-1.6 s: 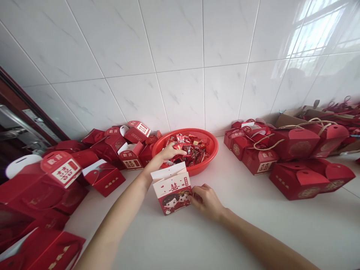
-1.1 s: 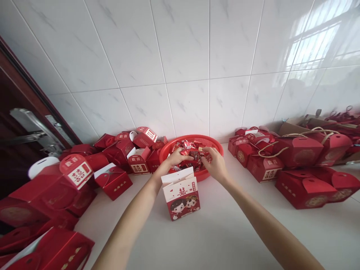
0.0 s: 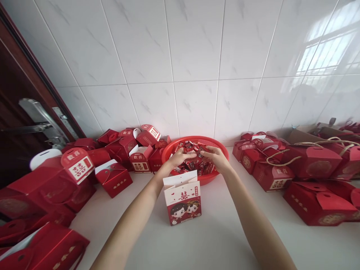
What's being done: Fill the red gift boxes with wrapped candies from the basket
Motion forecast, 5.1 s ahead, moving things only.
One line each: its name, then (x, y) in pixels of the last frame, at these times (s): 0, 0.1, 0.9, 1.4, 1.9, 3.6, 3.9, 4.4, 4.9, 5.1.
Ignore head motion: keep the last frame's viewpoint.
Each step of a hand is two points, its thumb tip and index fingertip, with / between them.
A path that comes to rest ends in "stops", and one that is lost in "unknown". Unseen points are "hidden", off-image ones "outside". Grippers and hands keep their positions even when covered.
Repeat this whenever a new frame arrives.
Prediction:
handful of wrapped candies: hidden hidden hidden (197, 156) (199, 154) (209, 148) stops
left hand: (199, 154)/(198, 152) (199, 154)/(198, 153) (196, 148)/(200, 154) (196, 158)/(198, 148) (194, 153)/(194, 146) (194, 171)/(198, 165) (198, 160)/(199, 150) (197, 154)/(197, 143) (193, 145)/(194, 148) (193, 145)/(196, 146)
right hand: (199, 151)/(199, 149) (200, 151)/(199, 149) (201, 150)/(203, 149) (200, 156)/(198, 152) (203, 156)/(199, 149) (208, 147)/(210, 144) (207, 145)/(208, 144) stops

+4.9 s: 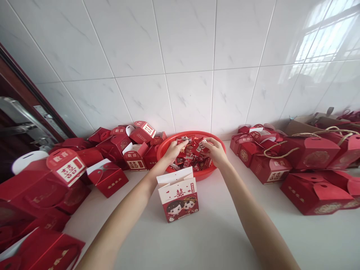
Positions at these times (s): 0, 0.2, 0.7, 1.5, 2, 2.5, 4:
handful of wrapped candies: (203, 144) (203, 143) (199, 144) (210, 139) (214, 140) (212, 139) (186, 145)
left hand: (189, 140)/(190, 143) (189, 141)/(192, 142) (192, 142)/(193, 144) (199, 165)/(203, 157) (210, 148)/(210, 146) (210, 140)/(208, 139) (178, 154)/(178, 141)
right hand: (200, 141)/(203, 142) (201, 140)/(204, 142) (199, 143)/(200, 142) (212, 136)/(215, 136) (217, 136)/(220, 136) (216, 136)/(219, 136) (183, 145)/(186, 140)

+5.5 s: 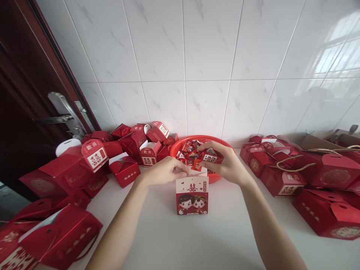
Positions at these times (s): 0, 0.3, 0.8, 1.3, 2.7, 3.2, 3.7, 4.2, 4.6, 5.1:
red and white gift box with cartoon couple: (192, 194) (192, 195) (193, 195) (193, 194) (195, 192) (192, 180) (191, 163) (193, 165) (198, 175) (202, 179)
left hand: (191, 175)/(191, 179) (189, 188)/(191, 173) (190, 188)/(190, 173) (189, 188)/(192, 173) (192, 186)/(194, 173) (186, 162)/(188, 162) (180, 149)/(175, 128) (184, 150)/(181, 153) (188, 152)/(186, 141) (189, 155)/(191, 153)
right hand: (200, 162)/(198, 152) (198, 166)/(195, 156) (198, 165)/(196, 154) (196, 169)/(194, 166) (203, 155)/(201, 157) (200, 167)/(196, 158) (205, 149)/(207, 156) (204, 146)/(199, 151) (206, 152)/(207, 152) (209, 156)/(204, 149)

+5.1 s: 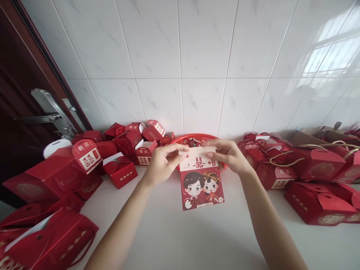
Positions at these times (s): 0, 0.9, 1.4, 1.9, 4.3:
red and white gift box with cartoon couple: (200, 177) (209, 183) (213, 179) (239, 165) (300, 196)
red gift box with rounded flaps and cord handles: (55, 241) (55, 241) (55, 241) (55, 241) (65, 262)
left hand: (187, 154)/(189, 151) (198, 164)/(197, 173) (202, 162)/(194, 173) (203, 181)/(209, 169) (75, 214)/(94, 203)
right hand: (207, 154)/(202, 148) (215, 161)/(214, 163) (221, 159)/(226, 164) (263, 143)/(262, 151) (223, 206)/(216, 206)

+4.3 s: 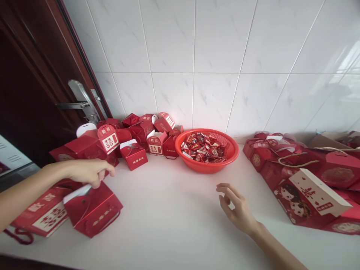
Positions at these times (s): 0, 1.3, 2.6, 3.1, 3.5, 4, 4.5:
red gift box with rounded flaps and cord handles: (94, 208) (210, 190) (200, 190) (204, 192) (203, 194) (204, 191) (206, 193)
left hand: (99, 183)/(112, 177) (201, 173)/(205, 175) (192, 183)/(207, 170) (203, 210)/(203, 170) (196, 218)/(206, 172) (195, 214)/(202, 170) (200, 218)/(211, 174)
right hand: (223, 196)/(216, 194) (215, 196)/(207, 180) (219, 191)/(211, 190) (220, 205)/(220, 215) (208, 211)/(213, 197) (210, 209)/(213, 173) (219, 195)/(217, 175)

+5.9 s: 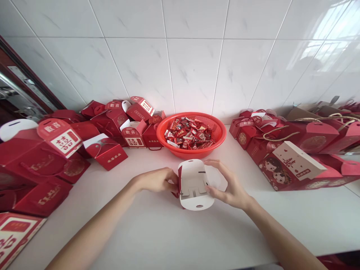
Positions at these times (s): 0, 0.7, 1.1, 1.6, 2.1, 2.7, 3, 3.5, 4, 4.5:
left hand: (177, 191)/(182, 195) (177, 192)/(181, 197) (176, 193)/(180, 198) (173, 192)/(180, 198) (175, 193)/(180, 198) (190, 170)/(184, 162) (176, 171)/(178, 172) (171, 177)/(187, 170) stops
right hand: (205, 187)/(204, 165) (206, 178)/(207, 180) (205, 174)/(208, 180) (210, 194)/(211, 192) (210, 192)/(213, 193) (207, 173)/(206, 177) (206, 174)/(207, 180) (207, 174)/(206, 179) stops

